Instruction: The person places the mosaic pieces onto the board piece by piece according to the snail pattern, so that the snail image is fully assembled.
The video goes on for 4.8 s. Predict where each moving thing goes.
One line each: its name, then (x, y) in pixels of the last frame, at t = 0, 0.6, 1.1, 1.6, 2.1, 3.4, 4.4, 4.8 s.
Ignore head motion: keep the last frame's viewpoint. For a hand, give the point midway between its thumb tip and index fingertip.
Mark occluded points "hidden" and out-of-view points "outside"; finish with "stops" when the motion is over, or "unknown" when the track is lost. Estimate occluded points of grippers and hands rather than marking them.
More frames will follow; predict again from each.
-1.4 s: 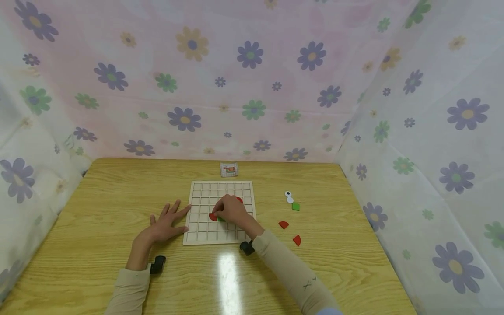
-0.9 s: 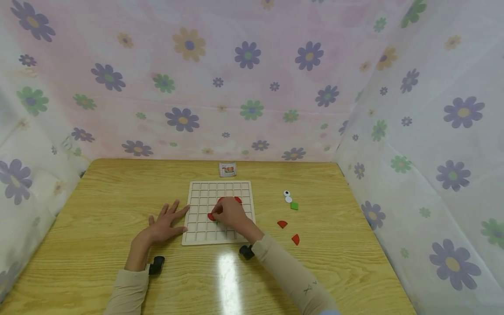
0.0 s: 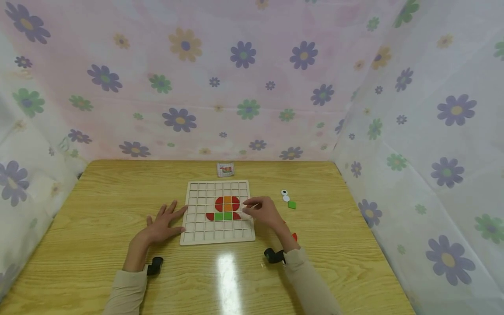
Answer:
green square tile: (292, 205) (292, 205) (291, 206) (293, 207) (282, 205) (225, 206) (209, 209) (209, 209)
right hand: (248, 208) (296, 205) (297, 207) (299, 209) (289, 206) (230, 205) (214, 207) (214, 209)

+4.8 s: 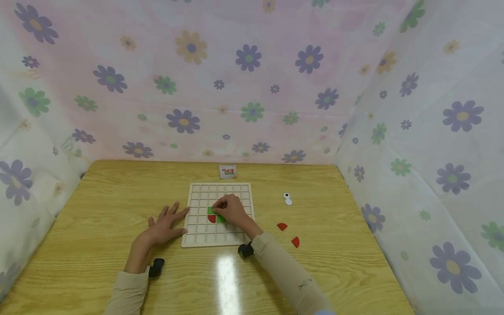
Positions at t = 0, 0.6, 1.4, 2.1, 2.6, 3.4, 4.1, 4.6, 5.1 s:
red quarter-circle tile: (282, 227) (282, 227) (282, 226) (282, 226) (282, 227) (283, 226) (283, 226) (279, 226) (264, 224)
right hand: (216, 211) (215, 212) (258, 221) (287, 225) (287, 229) (288, 229) (290, 229) (285, 228) (270, 226)

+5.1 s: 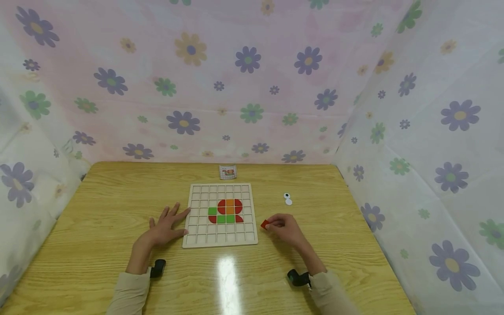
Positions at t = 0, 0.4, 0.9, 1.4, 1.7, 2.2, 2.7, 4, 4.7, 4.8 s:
red quarter-circle tile: (265, 224) (254, 223) (243, 218) (237, 214) (231, 211) (221, 203) (214, 201) stops
right hand: (271, 226) (260, 225) (249, 220) (243, 215) (237, 213) (226, 203) (218, 202) (216, 203) (231, 202) (237, 207)

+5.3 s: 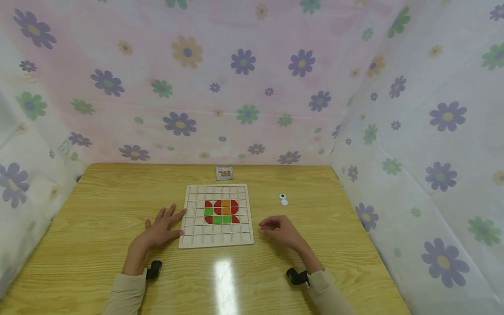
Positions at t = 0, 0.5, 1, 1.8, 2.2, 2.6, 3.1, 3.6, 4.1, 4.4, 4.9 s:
red quarter-circle tile: (292, 240) (292, 240) (292, 238) (295, 239) (294, 239) (283, 236) (273, 233) (263, 229) (245, 222) (230, 218) (215, 199)
right hand: (265, 229) (294, 240) (295, 243) (295, 244) (296, 244) (289, 238) (278, 231) (268, 232) (250, 222) (236, 219) (219, 200)

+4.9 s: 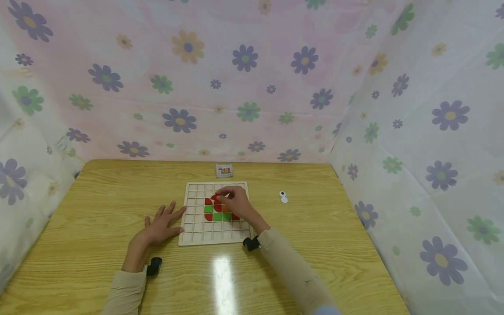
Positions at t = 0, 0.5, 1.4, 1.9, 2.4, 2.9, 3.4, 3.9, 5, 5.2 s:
red quarter-circle tile: (215, 197) (200, 200) stops
right hand: (219, 197) (204, 200) (204, 200) (205, 199) (219, 188) (255, 191) (287, 194) stops

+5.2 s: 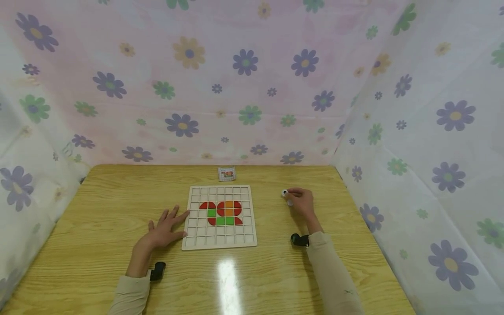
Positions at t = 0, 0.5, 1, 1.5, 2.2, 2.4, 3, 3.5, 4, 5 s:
white eye disc with black pupil: (285, 192) (266, 191) (245, 198) (228, 197) (211, 197) stops
right hand: (292, 193) (272, 192) (252, 198) (233, 197) (215, 196) (215, 196) (215, 196) (216, 197) (224, 186) (283, 196)

